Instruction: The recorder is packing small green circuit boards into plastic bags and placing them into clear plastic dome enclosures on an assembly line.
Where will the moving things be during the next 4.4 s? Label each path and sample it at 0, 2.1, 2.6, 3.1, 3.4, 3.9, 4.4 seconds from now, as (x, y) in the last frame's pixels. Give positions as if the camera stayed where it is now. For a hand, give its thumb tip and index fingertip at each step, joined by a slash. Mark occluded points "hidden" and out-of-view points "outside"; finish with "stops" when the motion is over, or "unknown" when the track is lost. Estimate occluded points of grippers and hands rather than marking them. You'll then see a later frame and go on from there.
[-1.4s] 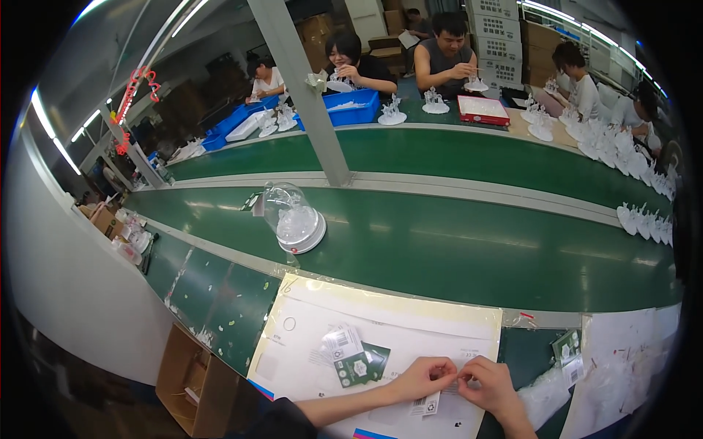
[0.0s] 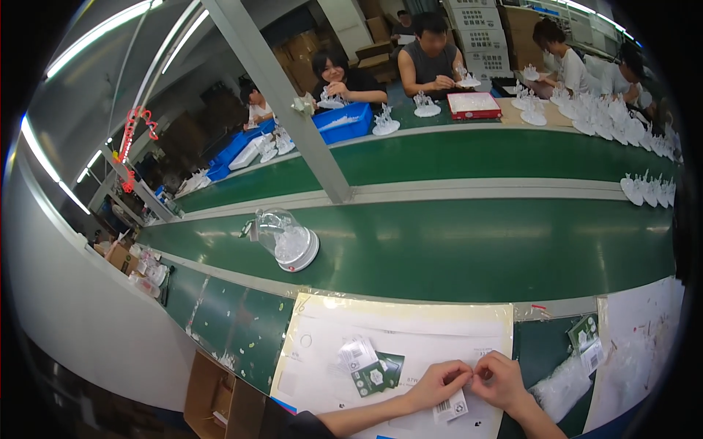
left hand: (466, 375)/(469, 376) (451, 370)/(452, 370) (460, 376)/(463, 374) (464, 375)/(466, 373) (463, 375)/(466, 374) (463, 376)/(465, 375) (458, 379)/(461, 375)

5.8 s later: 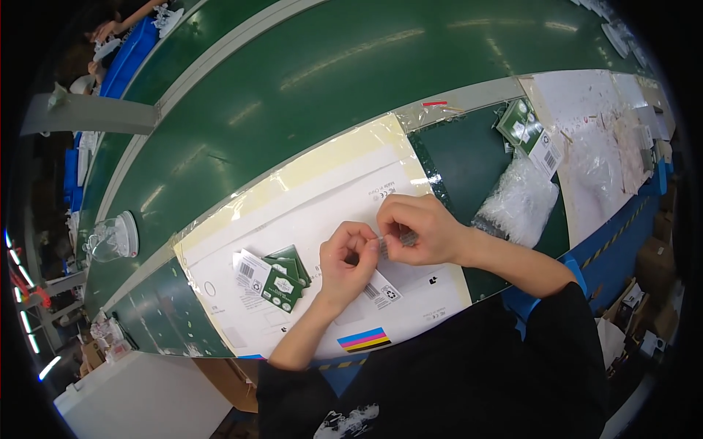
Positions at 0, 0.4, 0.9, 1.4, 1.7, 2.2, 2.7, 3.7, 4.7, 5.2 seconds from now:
green hang tag with plastic loop: (380, 288) (385, 279) (378, 245) (369, 260) (372, 258) (376, 263) (372, 263) stops
left hand: (371, 240)/(370, 237) (373, 243)/(368, 230) (362, 235)/(358, 219) (389, 264)/(385, 242) (388, 261)/(393, 240) (371, 265)/(399, 225) (358, 260)/(397, 222) stops
right hand: (392, 240)/(394, 233) (402, 230)/(401, 223) (406, 201)/(407, 203) (392, 233)/(396, 227) (399, 229)/(403, 225) (399, 210)/(402, 209) stops

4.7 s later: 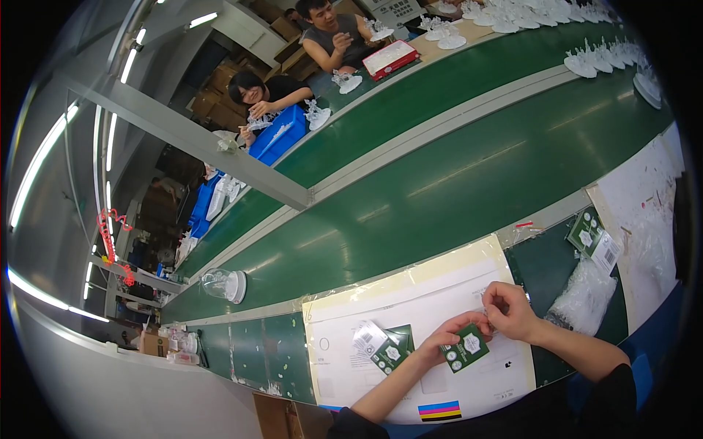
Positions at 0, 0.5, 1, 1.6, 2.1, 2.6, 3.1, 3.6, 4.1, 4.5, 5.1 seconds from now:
green hang tag with plastic loop: (464, 348) (464, 348) (464, 349) (465, 346) (467, 333) (472, 304) (464, 299) (468, 296) (463, 310) (483, 317) (494, 330)

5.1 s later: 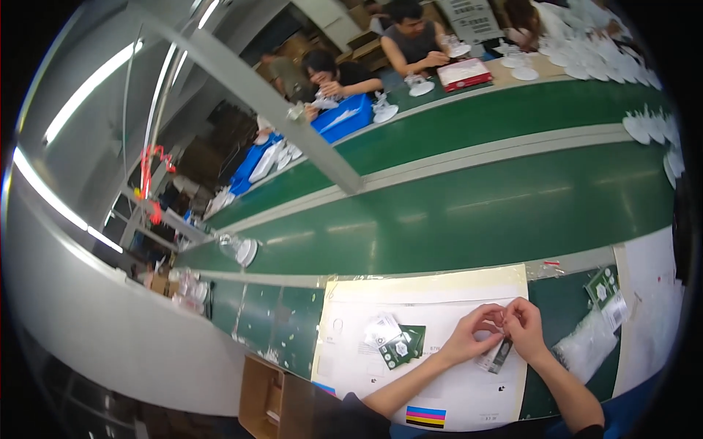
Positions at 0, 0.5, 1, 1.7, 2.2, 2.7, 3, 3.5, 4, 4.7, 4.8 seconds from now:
green hang tag with plastic loop: (497, 353) (504, 346) (496, 332) (493, 330) (491, 336) (489, 342) stops
left hand: (497, 338)/(500, 307) (504, 347)/(502, 304) (498, 333)/(501, 310) (496, 325)/(497, 317) (493, 330)/(495, 318) (495, 336)/(499, 321) (496, 333)/(500, 316) (496, 330)/(502, 318) stops
right hand: (506, 316)/(509, 318) (515, 313)/(517, 316) (521, 305)/(523, 309) (520, 307)/(521, 311) (520, 305)/(520, 309) (514, 313)/(515, 315) (514, 313)/(515, 315) (518, 308)/(518, 310) (516, 309)/(516, 312) (512, 312)/(512, 314) (510, 312)/(511, 314)

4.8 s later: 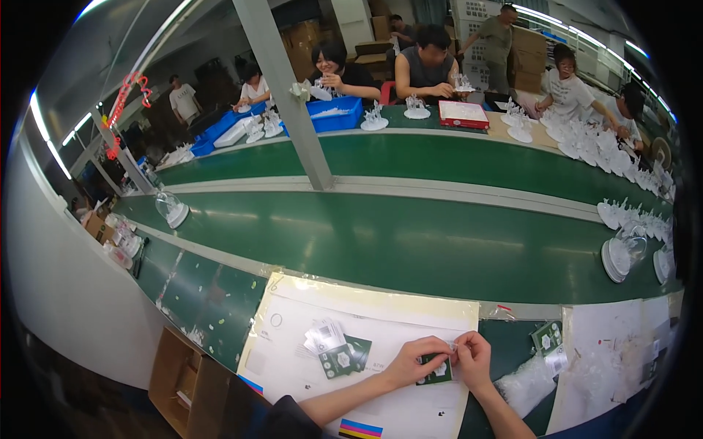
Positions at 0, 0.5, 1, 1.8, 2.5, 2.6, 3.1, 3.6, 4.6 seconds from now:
green hang tag with plastic loop: (434, 368) (435, 367) (433, 369) (425, 360) (438, 357) (482, 347) (571, 296) (613, 212) (597, 211)
left hand: (442, 358)/(450, 351) (444, 358)/(450, 351) (443, 361)/(449, 354) (439, 355)/(443, 343) (455, 352)/(462, 339) (495, 349)/(512, 321) (581, 298)/(589, 289) (619, 218)/(621, 213) (615, 215)/(615, 207)
right hand: (458, 344)/(458, 345) (458, 344)/(459, 345) (461, 345)/(462, 347) (457, 349)/(458, 349) (483, 364)/(487, 358) (524, 354)/(530, 350) (599, 310)/(600, 309) (626, 229)/(628, 230) (615, 224)/(615, 227)

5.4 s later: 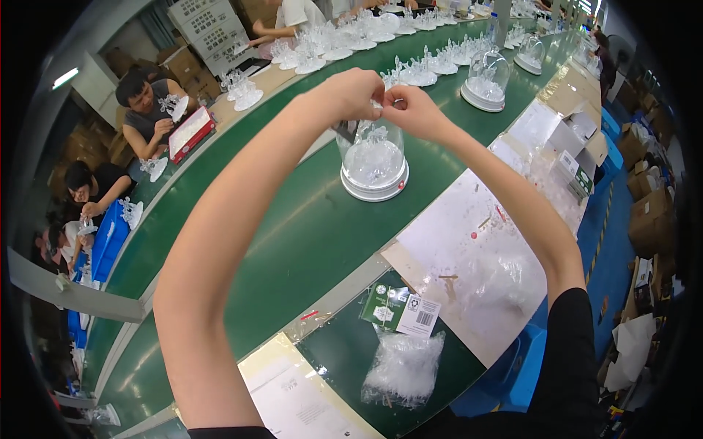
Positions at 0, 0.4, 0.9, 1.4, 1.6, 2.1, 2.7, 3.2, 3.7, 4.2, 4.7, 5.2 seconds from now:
green hang tag with plastic loop: (347, 130) (342, 140) (330, 144) (295, 142) stops
green hang tag with plastic loop: (384, 306) (384, 306) (384, 306) (384, 306) (384, 306) (384, 306) (384, 306) (393, 272) (397, 273) (397, 314) (408, 294) (393, 307)
left hand: (376, 115)/(379, 101) (369, 113)/(374, 108) (354, 121)/(358, 116) (300, 230)/(295, 181) (246, 379)/(207, 335) unknown
right hand: (381, 113)/(387, 111) (378, 114)/(379, 114) (371, 118)/(373, 123) (401, 165)/(397, 162) (455, 275)/(452, 271) (422, 384)/(417, 383) (383, 407)/(375, 404) (383, 287)/(386, 245) (395, 302)/(386, 259) (395, 326)/(378, 292) (386, 284)/(387, 271) (377, 279)/(379, 278)

